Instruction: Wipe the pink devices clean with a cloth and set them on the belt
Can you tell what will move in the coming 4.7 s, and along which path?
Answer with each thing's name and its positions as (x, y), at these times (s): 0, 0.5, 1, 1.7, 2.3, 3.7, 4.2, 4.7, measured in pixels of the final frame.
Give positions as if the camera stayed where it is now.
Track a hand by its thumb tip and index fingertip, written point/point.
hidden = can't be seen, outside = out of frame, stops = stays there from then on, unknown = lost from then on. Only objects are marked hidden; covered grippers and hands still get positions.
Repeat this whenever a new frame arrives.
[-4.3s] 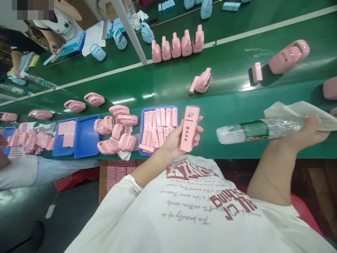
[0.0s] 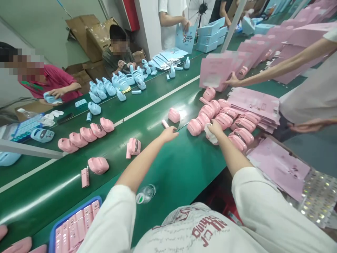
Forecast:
white cloth: (211, 135) (203, 134) (167, 172) (212, 128) (213, 137) (242, 135) hidden hidden
pink speaker: (194, 127) (191, 129) (175, 143) (143, 171) stops
pink speaker: (210, 129) (200, 124) (154, 167) (161, 166) stops
pink speaker: hidden hidden hidden hidden (199, 141) (166, 159) stops
pink speaker: hidden hidden hidden hidden (207, 127) (176, 155) stops
pink speaker: hidden hidden hidden hidden hidden (202, 118) (173, 140) hidden
pink speaker: hidden hidden hidden hidden hidden (236, 129) (186, 150) (188, 151)
left hand: (177, 134)/(177, 130) (196, 125)/(193, 125) unknown
right hand: (208, 125)/(209, 121) (196, 125)/(198, 125) (157, 165)/(158, 163) (211, 125)/(212, 120) (207, 129)/(210, 128) (239, 133)/(239, 134) (190, 157)/(188, 155) (231, 144)/(233, 140)

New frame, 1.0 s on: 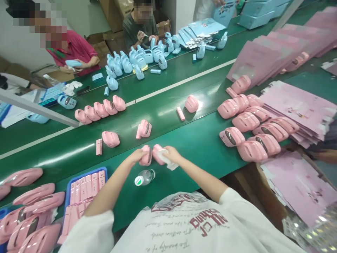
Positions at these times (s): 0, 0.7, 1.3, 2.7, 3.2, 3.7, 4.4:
white cloth: (170, 161) (230, 126) (229, 136) (266, 141) hidden hidden hidden
pink speaker: (185, 134) (147, 155) stops
pink speaker: (158, 154) (166, 155) stops
pink speaker: hidden hidden (211, 137) (171, 148) stops
pink speaker: hidden hidden (225, 124) (183, 147) stops
pink speaker: hidden hidden hidden (222, 112) (183, 131) hidden hidden
pink speaker: hidden hidden hidden (261, 133) (194, 144) stops
pink speaker: hidden hidden hidden (253, 149) (253, 149) (250, 147) (203, 169)
pink speaker: (228, 108) (228, 108) (228, 108) (228, 108) (228, 108) (228, 108) (239, 101)
right hand: (161, 152)/(162, 151) (231, 122)/(233, 117) (224, 126)/(227, 126) (263, 138)/(262, 139) (197, 152)/(196, 149) (248, 148)/(252, 144) (204, 180)/(200, 176)

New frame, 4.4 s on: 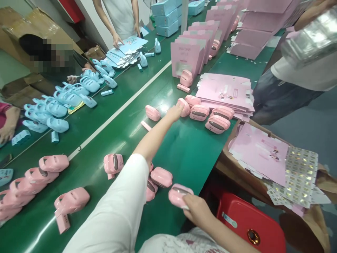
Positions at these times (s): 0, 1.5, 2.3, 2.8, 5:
white cloth: hidden (203, 201) (216, 172) (224, 155) outside
pink speaker: (181, 196) (163, 216) (163, 216) (163, 216) outside
pink speaker: (183, 107) (159, 160) stops
pink speaker: (217, 124) (188, 188) hidden hidden outside
pink speaker: (200, 112) (200, 112) (201, 113) (186, 147) outside
pink speaker: (223, 112) (223, 112) (218, 116) (210, 146) outside
left hand: (178, 114)/(184, 106) (156, 155)/(160, 149) (203, 112)/(205, 107) (178, 150)/(181, 146) outside
right hand: (185, 213)/(180, 208) (193, 188)/(194, 186) (224, 115)/(229, 107) (213, 147)/(217, 146) outside

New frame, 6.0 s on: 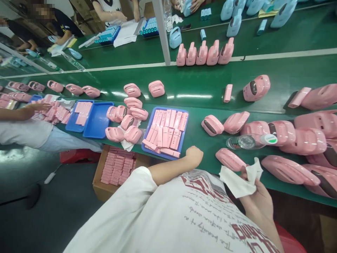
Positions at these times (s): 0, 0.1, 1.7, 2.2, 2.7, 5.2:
white cloth: (240, 181) (241, 181) (294, 136) hidden hidden (215, 140)
clear plastic bottle: (253, 141) (253, 141) (254, 140) hidden hidden (272, 147)
pink toy microphone: hidden hidden (182, 149) (185, 144) (191, 137) (187, 126)
right hand: (252, 176)/(249, 171) (253, 178)/(251, 172) (305, 138)/(311, 134) unknown

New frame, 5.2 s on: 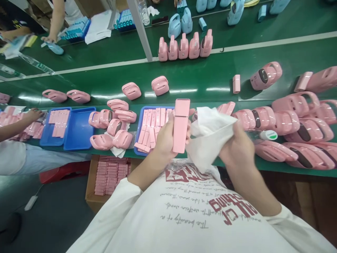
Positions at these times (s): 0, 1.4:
white cloth: (210, 135) (202, 120)
pink toy microphone: (181, 125) (189, 143)
left hand: (173, 109)/(192, 110) (183, 121)/(201, 142)
right hand: (238, 127)/(212, 119) (202, 147)/(192, 128)

